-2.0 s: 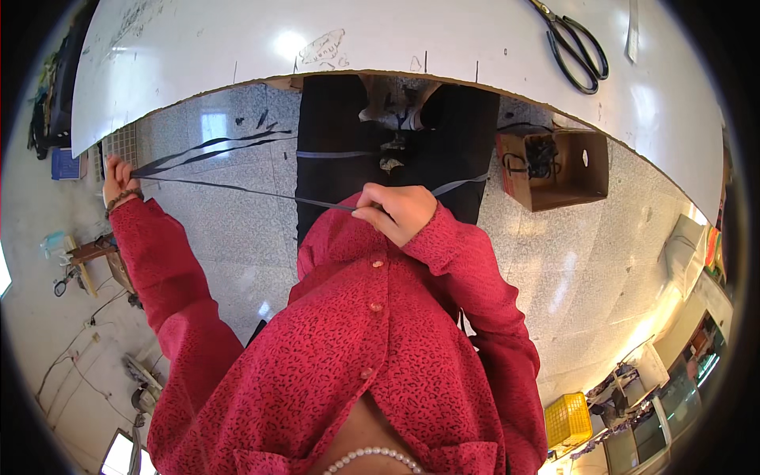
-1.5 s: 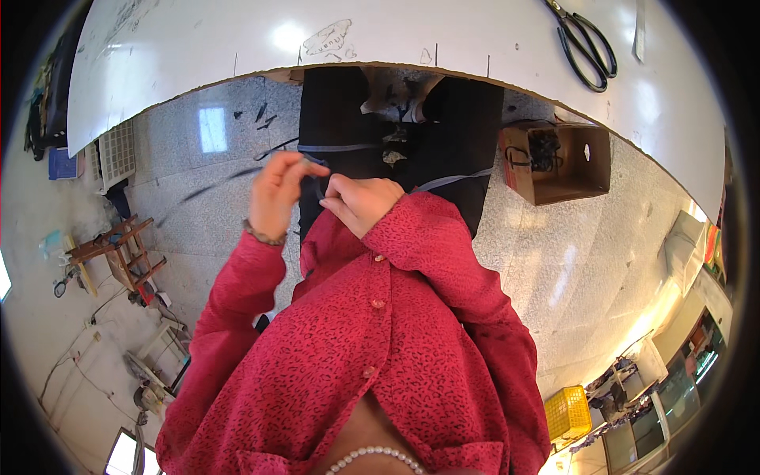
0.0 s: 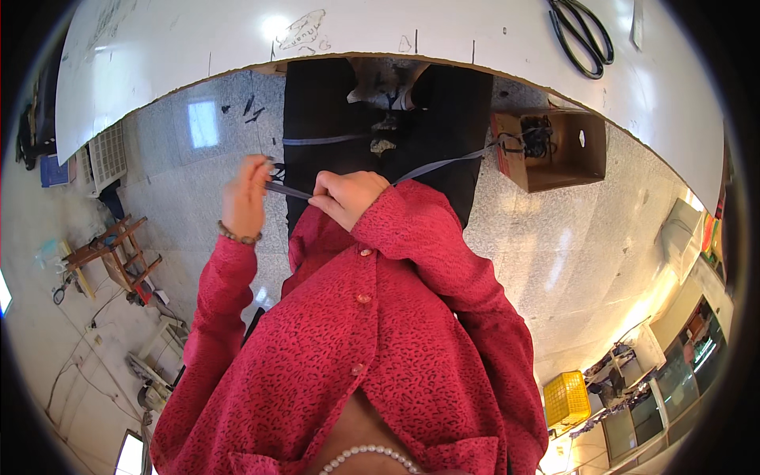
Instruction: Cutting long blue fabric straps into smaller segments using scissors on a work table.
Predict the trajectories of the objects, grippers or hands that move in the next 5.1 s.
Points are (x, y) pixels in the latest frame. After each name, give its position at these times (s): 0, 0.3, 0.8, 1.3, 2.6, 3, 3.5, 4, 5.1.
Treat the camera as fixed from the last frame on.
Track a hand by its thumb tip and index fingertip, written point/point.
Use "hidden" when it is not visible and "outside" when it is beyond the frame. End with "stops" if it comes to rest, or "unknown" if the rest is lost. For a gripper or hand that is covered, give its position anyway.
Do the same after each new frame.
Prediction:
bunch of blue fabric straps: (279, 185) (208, 167) (169, 188) (261, 177) (210, 159) (329, 169) (192, 151) (220, 155) (410, 156)
left hand: (259, 167)/(262, 160) (172, 153)/(174, 147) (125, 179)/(126, 176) (232, 152)/(239, 147) (184, 147)/(192, 145) (320, 147)/(327, 145) (145, 134)/(153, 129) (199, 126)/(204, 124) (402, 154)/(416, 154)
right hand: (315, 200)/(325, 193) (351, 201)/(360, 196) (330, 222)/(340, 216) (308, 202)/(319, 194) (353, 205)/(360, 203) (358, 181)/(364, 183) (402, 191)/(407, 193) (426, 198)/(435, 194) (463, 143)/(471, 145)

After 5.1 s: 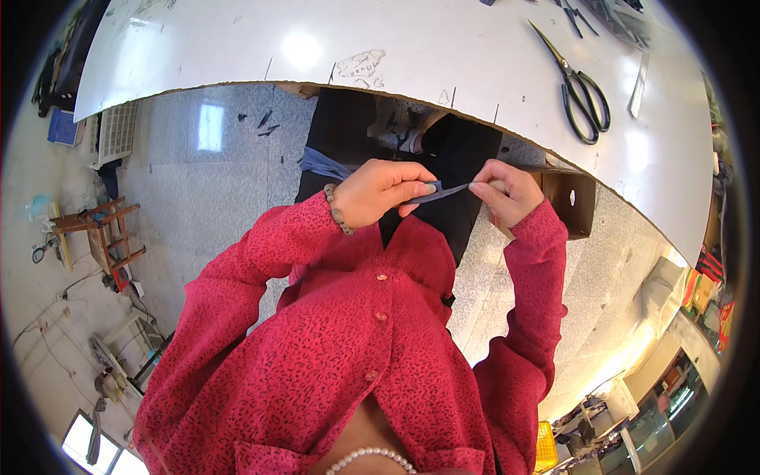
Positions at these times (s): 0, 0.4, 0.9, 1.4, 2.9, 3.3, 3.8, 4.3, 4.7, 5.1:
black-handled scissors: (574, 82) (574, 82) (566, 81) (514, 216) (479, 251) (491, 235) (565, 80) stops
bunch of blue fabric straps: (427, 192) (441, 178) (441, 161) (430, 142) (442, 183) (443, 177) (434, 164) (430, 147) (422, 153) (416, 144)
left hand: (423, 189)/(434, 191) (439, 183)/(444, 195) (434, 164)/(441, 176) (427, 144)/(434, 161) (445, 193)/(463, 184) (442, 186)/(445, 195) (435, 175)/(437, 185) (427, 153)/(436, 161) (418, 157)/(419, 159) (410, 150)/(421, 153)
right hand: (473, 187)/(479, 191) (478, 175)/(485, 177) (582, 120)/(586, 97) (505, 246)/(500, 201) (485, 276)/(458, 247) (502, 269)/(479, 231) (559, 130)/(568, 113) (460, 172)/(453, 176) (467, 160)/(451, 171) (460, 164)/(439, 178)

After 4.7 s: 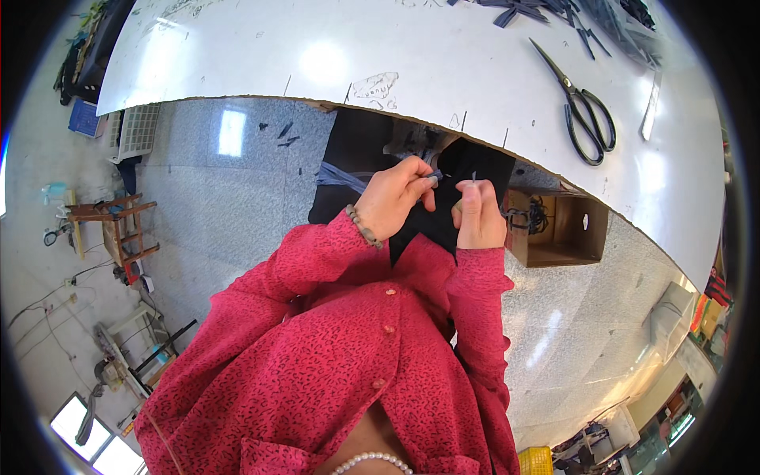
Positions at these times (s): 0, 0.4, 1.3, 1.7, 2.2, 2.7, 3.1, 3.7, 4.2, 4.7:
bunch of blue fabric straps: (432, 176) (427, 166) (407, 164) (423, 176) (422, 171) (425, 171) (425, 173) (416, 175) (361, 136) (316, 141)
left hand: (428, 179)/(430, 181) (420, 172)/(432, 176) (403, 173)/(409, 167) (417, 187)/(417, 177) (416, 180)/(417, 172) (415, 179)/(419, 173) (413, 179)/(420, 174) (401, 169)/(405, 164) (336, 123)/(354, 123) (264, 120)/(291, 95)
right hand: (475, 185)/(460, 194) (469, 188)/(448, 201) (453, 190)/(454, 187) (436, 187)/(437, 184) (438, 186)/(442, 180) (428, 188)/(431, 178) (427, 188)/(429, 180) (417, 189)/(428, 177) (396, 184)/(400, 181) (365, 191)/(371, 188)

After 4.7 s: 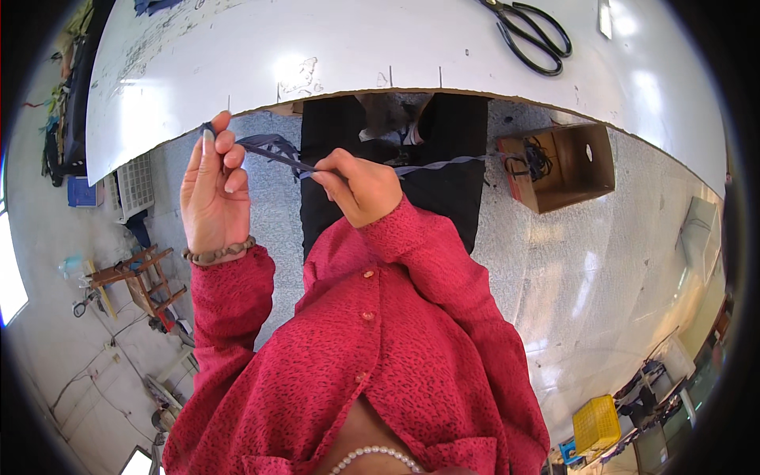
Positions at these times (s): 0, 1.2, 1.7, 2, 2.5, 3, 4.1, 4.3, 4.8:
bunch of blue fabric straps: (255, 145) (184, 203) (309, 179) (249, 181) (258, 181) (276, 177) (370, 176) (372, 173) (370, 156)
left hand: (202, 143)/(221, 114) (137, 203)/(141, 201) (302, 187)/(310, 187) (228, 173)/(233, 168) (235, 165)/(245, 165) (254, 162)/(263, 164) (367, 168)/(363, 182) (367, 164)/(367, 180) (362, 149)/(360, 167)
right hand: (319, 175)/(324, 171) (338, 222)/(347, 216) (314, 221)/(326, 212) (326, 222)/(337, 215) (356, 201)/(367, 198) (324, 202)/(330, 198) (382, 180)/(387, 179) (388, 174)/(390, 172) (546, 63)/(546, 50)

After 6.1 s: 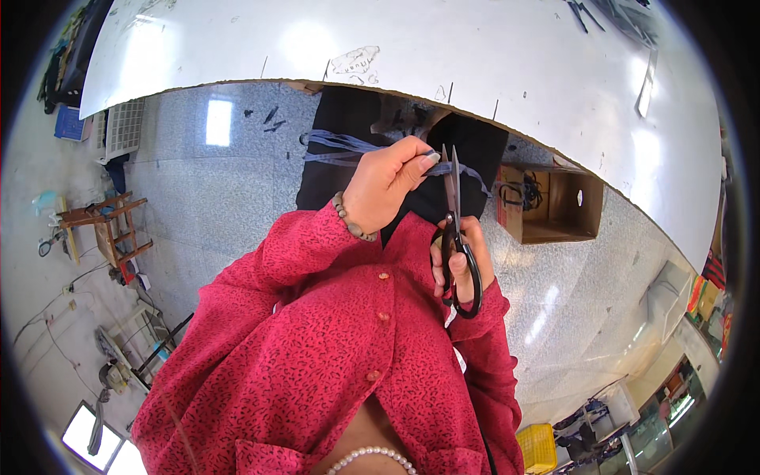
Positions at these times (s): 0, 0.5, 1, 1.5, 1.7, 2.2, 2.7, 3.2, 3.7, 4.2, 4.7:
black-handled scissors: (455, 235) (465, 245) (472, 252) (474, 248) (520, 216) (556, 82) stops
bunch of blue fabric straps: (436, 165) (444, 178) (454, 183) (456, 177) (447, 168) (499, 116) (527, 75) (553, 68) (620, 52) (715, 289) (406, 179)
long blue fabric strap: hidden hidden hidden hidden (484, 189) (508, 143) (627, 131) (648, 92) (663, 103) stops
left hand: (429, 159)/(428, 163) (440, 168)/(463, 162) (450, 178)/(455, 187) (449, 171)/(450, 183) (443, 162)/(445, 173) (501, 106)/(503, 126) (604, 74)/(590, 66) (618, 42)/(607, 32) unknown
right hand: (454, 254)/(444, 227) (478, 271)/(452, 241) (496, 288)/(456, 246) (484, 281)/(464, 242) (506, 240)/(520, 206) (526, 134)/(540, 117) (631, 139)/(632, 141) (652, 97)/(655, 103) (684, 99)/(685, 104) (682, 199)/(655, 144) (426, 194)/(429, 186)

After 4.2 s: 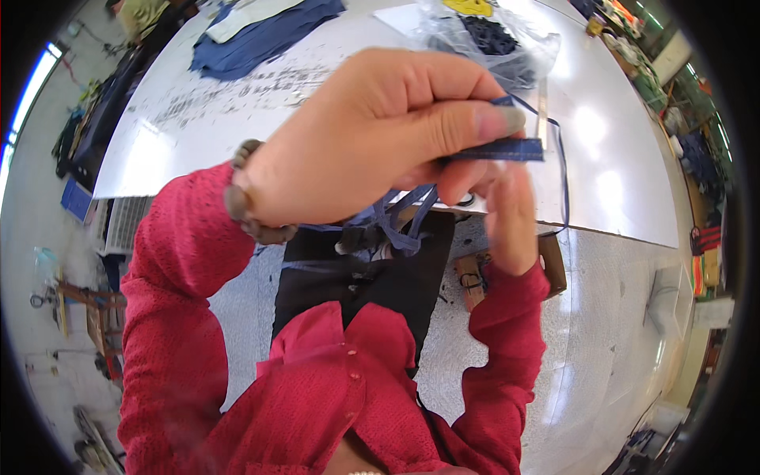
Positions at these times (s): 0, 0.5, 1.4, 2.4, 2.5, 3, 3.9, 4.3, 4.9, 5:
bunch of blue fabric straps: (457, 166) (343, 257) (347, 236) (350, 237) (350, 238) (355, 244) (360, 236) (358, 234) (378, 237) (375, 242)
left hand: (492, 122)/(499, 143) (337, 230)/(348, 226) (351, 250)/(352, 202) (347, 243)/(351, 238) (347, 241)/(350, 239) (344, 243)/(348, 259) (349, 231)/(353, 234) (350, 240)/(353, 228) (365, 243)/(374, 234) (362, 244)/(368, 237)
right hand: (499, 167)/(475, 152) (365, 272)/(368, 266) (352, 243)/(353, 227) (360, 231)/(364, 225) (359, 231)/(363, 225) (350, 256)/(356, 230) (372, 236)/(372, 228) (373, 230)/(375, 223) (381, 238)/(376, 228) (385, 242)/(380, 230)

